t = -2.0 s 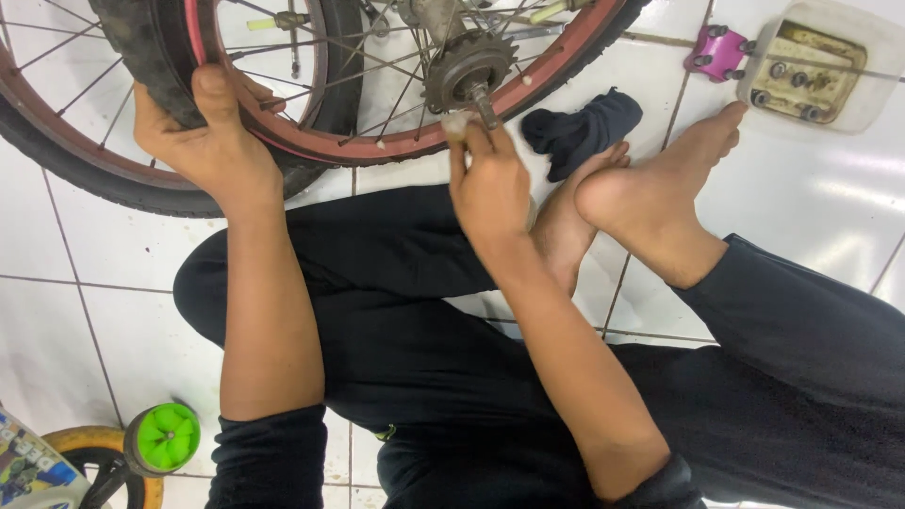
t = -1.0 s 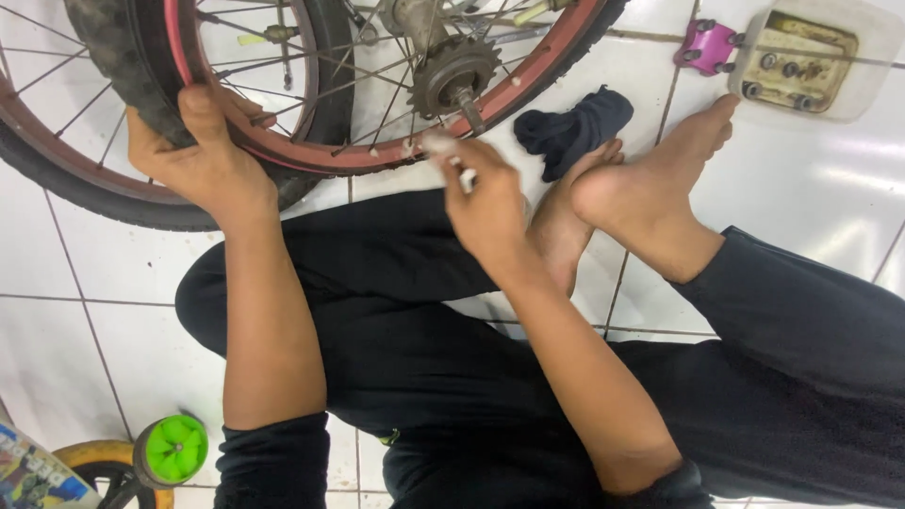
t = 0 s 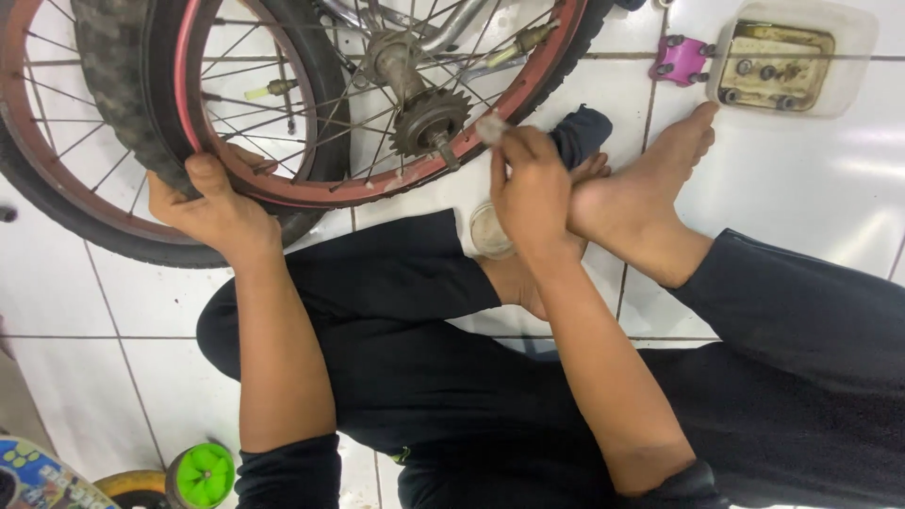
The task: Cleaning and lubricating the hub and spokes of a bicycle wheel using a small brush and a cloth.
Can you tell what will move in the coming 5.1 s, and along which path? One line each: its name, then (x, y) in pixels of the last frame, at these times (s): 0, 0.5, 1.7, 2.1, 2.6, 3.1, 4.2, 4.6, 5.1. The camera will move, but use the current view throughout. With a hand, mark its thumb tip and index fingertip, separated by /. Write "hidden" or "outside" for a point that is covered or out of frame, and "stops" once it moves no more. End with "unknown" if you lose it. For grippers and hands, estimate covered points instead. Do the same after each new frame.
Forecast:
red-rimmed bicycle wheel with sprocket: (390, 59) (414, 45) outside (477, 41) (472, 40) (470, 38) (467, 39) (472, 38) (479, 42)
small white brush with yellowish bristles: (489, 129) (515, 109) (503, 126) (535, 117) (512, 144) (502, 125) (574, 78) (648, 33) (633, 49)
left hand: (198, 159)/(197, 137) (193, 171)/(225, 128) outside (354, 2)/outside outside outside outside outside outside
right hand: (498, 155)/(491, 137) (518, 126)/(527, 116) (519, 140)/(514, 135) (557, 138)/(545, 122) (542, 149)/(531, 143) (520, 145)/(519, 125) (575, 105)/(583, 91) (633, 58)/(655, 49) (620, 69)/(638, 59)

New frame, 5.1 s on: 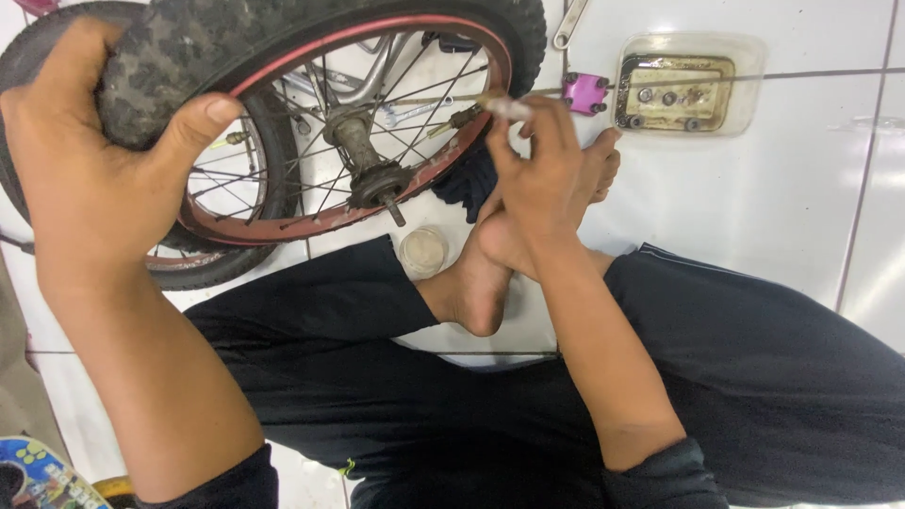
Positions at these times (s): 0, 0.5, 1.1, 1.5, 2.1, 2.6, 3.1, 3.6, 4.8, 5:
red-rimmed bicycle wheel with sprocket: (345, 122) (346, 123) (346, 127) (347, 129) (339, 125) (331, 123) (323, 125) (316, 128) (246, 129) (240, 128)
small white brush with yellowish bristles: (505, 107) (475, 133) (512, 97) (490, 123) (482, 119) (475, 129) (454, 146) (443, 144) (273, 235) (315, 234)
left hand: (245, 97)/(152, 55) (265, 85)/(157, 2) (259, 105)/(154, 23) (259, 104)/(158, 30) (214, 76)/(115, 8) (225, 83)/(122, 28) (231, 97)/(127, 31) (158, 146)/(89, 104) (146, 136)/(89, 108) (130, 143)/(69, 113)
right hand: (499, 123)/(507, 117) (469, 148)/(480, 140) (490, 112)/(515, 95) (487, 127)/(494, 129) (473, 125)/(486, 134) (470, 142)/(478, 140) (457, 159)/(463, 145) (448, 156)/(457, 144) (287, 247)/(281, 232) (321, 246)/(326, 238)

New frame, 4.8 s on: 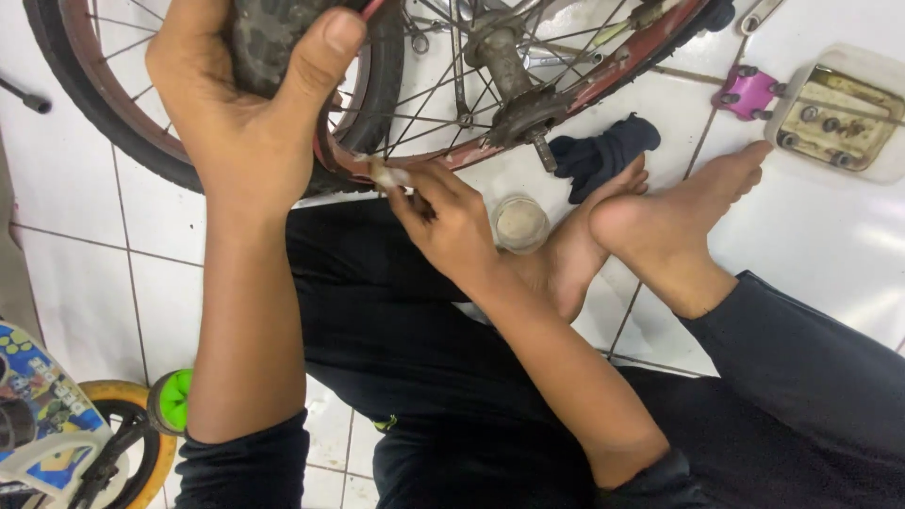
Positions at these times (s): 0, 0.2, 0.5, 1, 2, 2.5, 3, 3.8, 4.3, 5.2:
red-rimmed bicycle wheel with sprocket: (474, 45) (469, 41) (491, 51) (501, 56) (497, 52) (508, 54) (511, 61) (536, 60) (508, 46) (541, 60)
small white brush with yellowish bristles: (386, 174) (423, 182) (393, 174) (480, 148) (495, 152) (431, 173) (530, 145) (581, 132) (593, 116) (512, 157)
left hand: (351, 24)/outside (333, 30)/outside (365, 18)/outside (363, 14)/outside outside outside outside outside outside outside
right hand: (397, 191)/(397, 173) (426, 196)/(434, 189) (403, 190)/(411, 179) (474, 164)/(479, 158) (490, 163)/(504, 157) (439, 187)/(442, 173) (516, 152)/(530, 155) (576, 144)/(588, 129) (583, 137)/(598, 116) (522, 160)/(532, 160)

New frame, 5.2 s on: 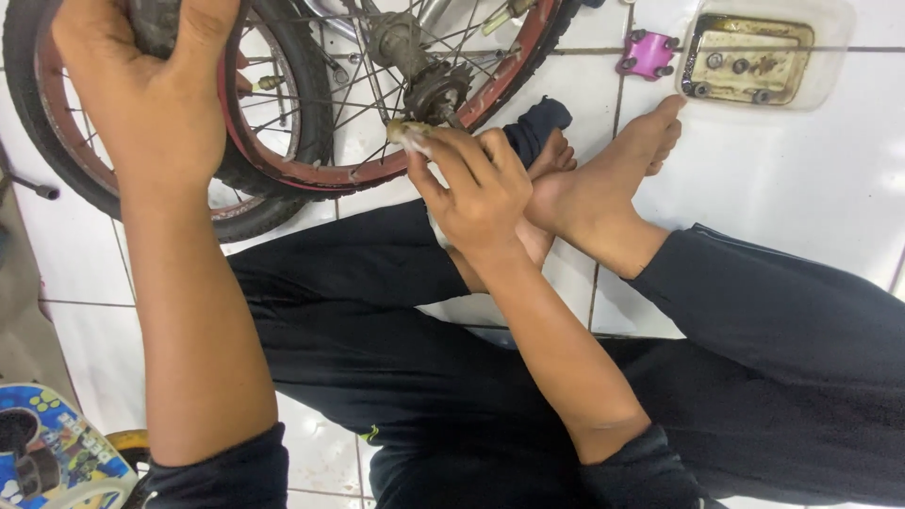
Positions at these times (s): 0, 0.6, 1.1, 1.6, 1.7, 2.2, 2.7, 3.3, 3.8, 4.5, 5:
small white brush with yellowish bristles: (407, 137) (400, 132) (425, 114) (465, 93) (444, 108) (481, 90) (403, 143) (396, 147) (446, 104) (454, 105) (471, 94)
left hand: outside outside outside (246, 8)/outside (244, 4)/outside outside outside outside outside outside outside
right hand: (422, 140)/(423, 136) (415, 140)/(408, 125) (432, 125)/(435, 106) (461, 113)/(469, 89) (442, 124)/(447, 100) (479, 108)/(488, 89) (418, 144)/(418, 131) (408, 152)/(404, 135) (444, 121)/(446, 99) (454, 116)/(452, 97) (462, 117)/(463, 100)

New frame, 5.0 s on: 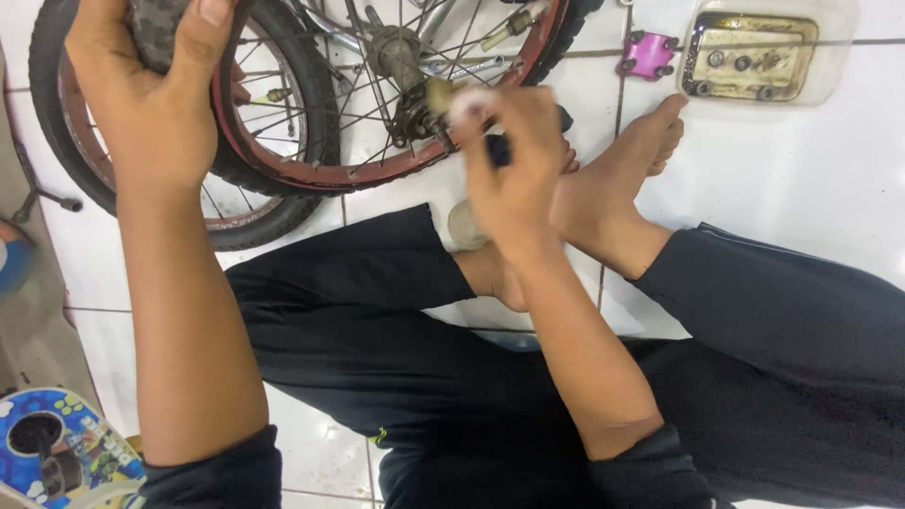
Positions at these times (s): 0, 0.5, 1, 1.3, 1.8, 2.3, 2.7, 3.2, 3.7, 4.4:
small white brush with yellowish bristles: (458, 100) (391, 152) (458, 99) (391, 146) (440, 114) (455, 99) (408, 139) (397, 137) (411, 117) (440, 103)
left hand: outside (238, 3)/outside (235, 1)/outside (229, 1)/outside (238, 10)/outside outside outside (228, 3)/outside (230, 2)/outside outside
right hand: (450, 122)/(450, 106) (404, 161)/(389, 144) (454, 116)/(456, 94) (403, 152)/(396, 137) (438, 124)/(436, 106) (457, 115)/(458, 94) (417, 145)/(416, 132) (409, 145)/(406, 126) (421, 124)/(418, 103) (442, 118)/(440, 96)

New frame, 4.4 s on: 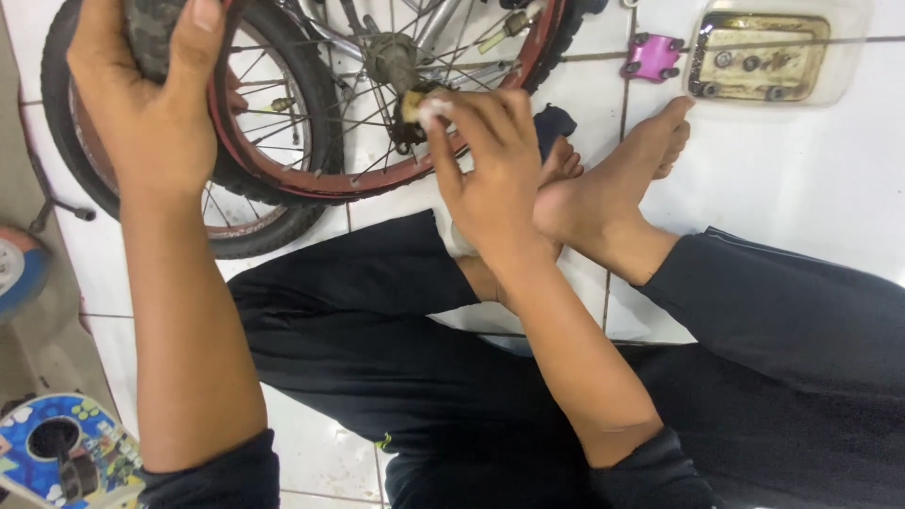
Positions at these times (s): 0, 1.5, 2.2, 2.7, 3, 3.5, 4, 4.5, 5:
red-rimmed bicycle wheel with sprocket: (382, 57) (382, 61) (372, 62) (367, 63) (363, 59) (371, 58) (367, 62) (368, 58) (365, 54)
small white brush with yellowish bristles: (427, 109) (414, 138) (461, 221) (464, 231) stops
dark navy cloth: (552, 127) (552, 127) (552, 127) (552, 127) (517, 130) (494, 116) (409, 131) (476, 139) (451, 149)
right hand: (430, 123)/(426, 102) (421, 148)/(415, 135) (476, 225)/(471, 224) (499, 181)/(497, 167) (496, 174)/(507, 122) (505, 131)/(514, 106) (462, 159)/(427, 108) (490, 157)/(501, 121) (456, 160)/(459, 123)

